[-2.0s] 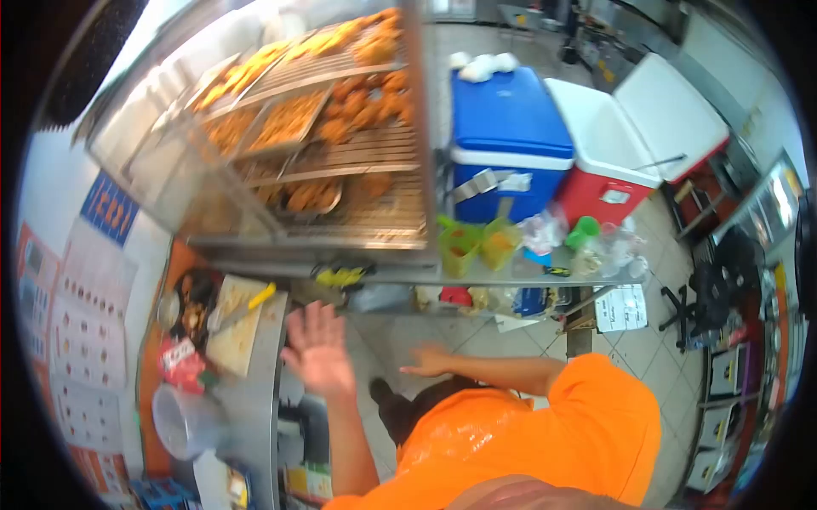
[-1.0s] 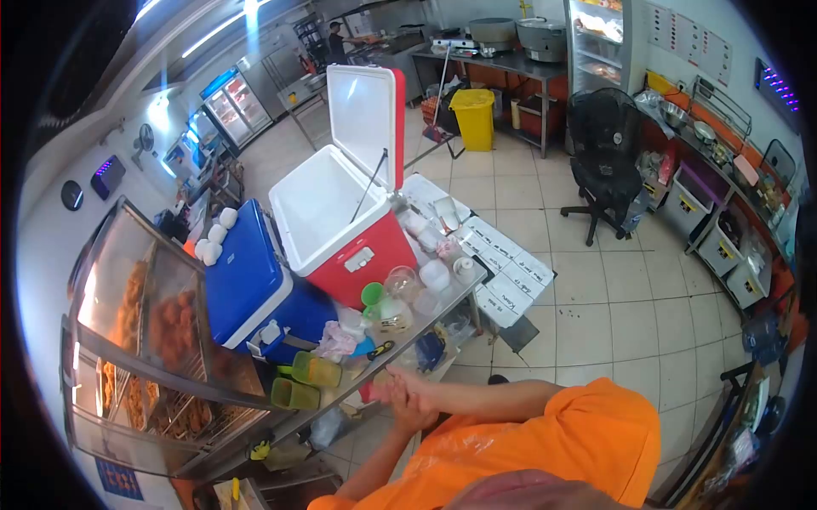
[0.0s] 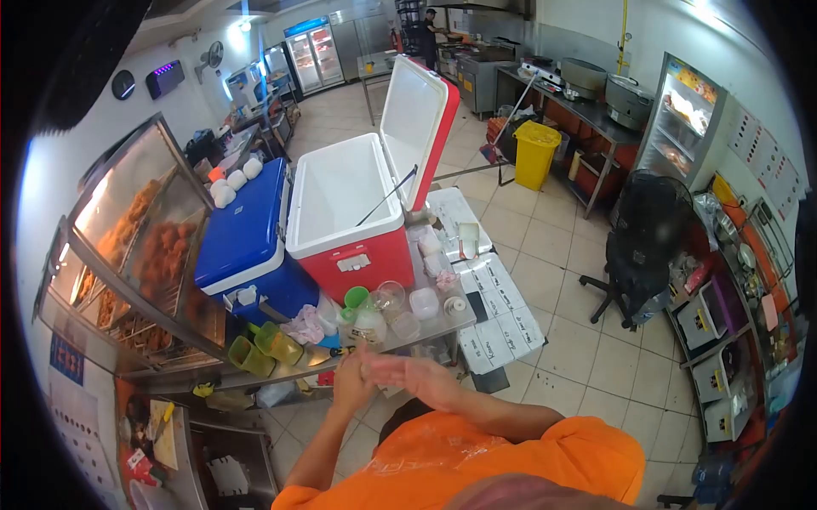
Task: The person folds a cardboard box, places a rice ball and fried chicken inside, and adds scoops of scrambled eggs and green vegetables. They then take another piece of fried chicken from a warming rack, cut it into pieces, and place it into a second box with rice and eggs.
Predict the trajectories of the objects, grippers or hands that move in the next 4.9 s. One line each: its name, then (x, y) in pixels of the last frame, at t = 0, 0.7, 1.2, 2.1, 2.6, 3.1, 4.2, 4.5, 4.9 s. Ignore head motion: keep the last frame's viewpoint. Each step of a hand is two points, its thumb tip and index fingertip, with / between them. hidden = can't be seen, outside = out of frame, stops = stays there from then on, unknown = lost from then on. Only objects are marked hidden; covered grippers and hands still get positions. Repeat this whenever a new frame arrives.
white paper order receipt: hidden hidden hidden (43, 309) (51, 273) (57, 265) (69, 279) stops
left hand: (381, 369)/(368, 343) (289, 354)/(337, 342) (352, 424)/(345, 416) outside (173, 416)/(172, 409) (72, 269)/(63, 247) (84, 281)/(94, 279) (86, 280)/(98, 282) (86, 279)/(101, 281)
right hand: (404, 356)/(375, 359) (401, 370)/(395, 370) (394, 391)/(395, 401) (98, 329)/(84, 329) (52, 250)/(52, 245) (57, 238)/(56, 239) stops

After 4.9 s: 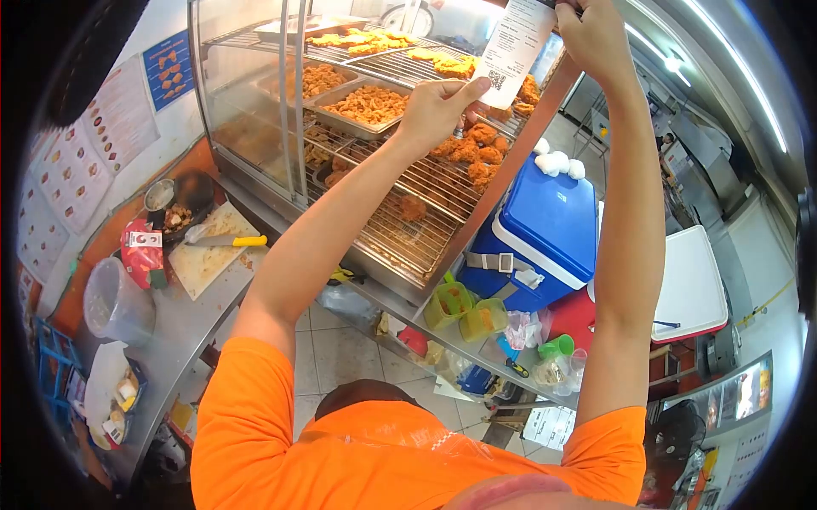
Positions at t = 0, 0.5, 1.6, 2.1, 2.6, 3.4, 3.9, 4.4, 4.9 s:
white paper order receipt: (513, 54) (510, 55) (514, 62) (500, 81) hidden hidden hidden hidden (534, 8)
flat blue cardboard food box: (474, 380) (474, 380) (474, 380) (474, 380) (474, 380) (474, 380) (482, 379) (483, 374) (460, 395)
right hand: (573, 11)/outside outside outside outside unknown

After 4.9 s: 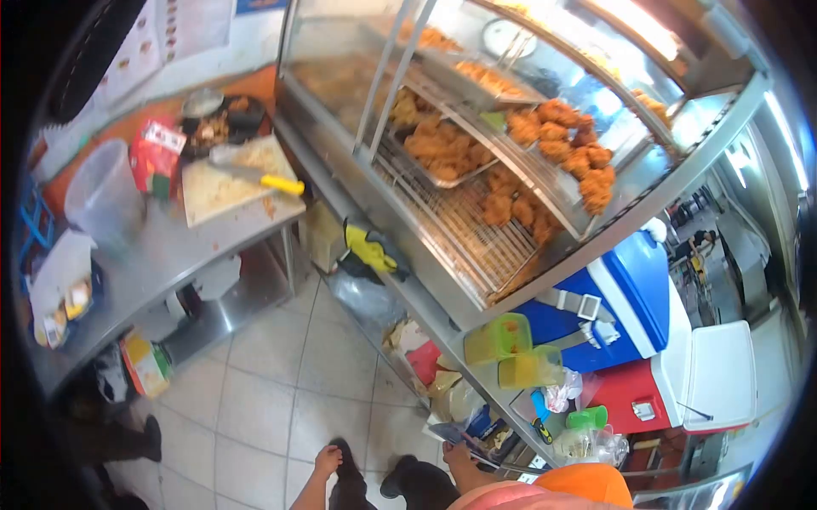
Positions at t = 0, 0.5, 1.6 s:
flat blue cardboard food box: (460, 441) (478, 434) hidden
left hand: (338, 449)/(336, 445) (246, 409)/(247, 402) (288, 285)/(283, 288)
right hand: (450, 451)/(470, 440) (465, 433)/(481, 431) (377, 392)/(376, 394)

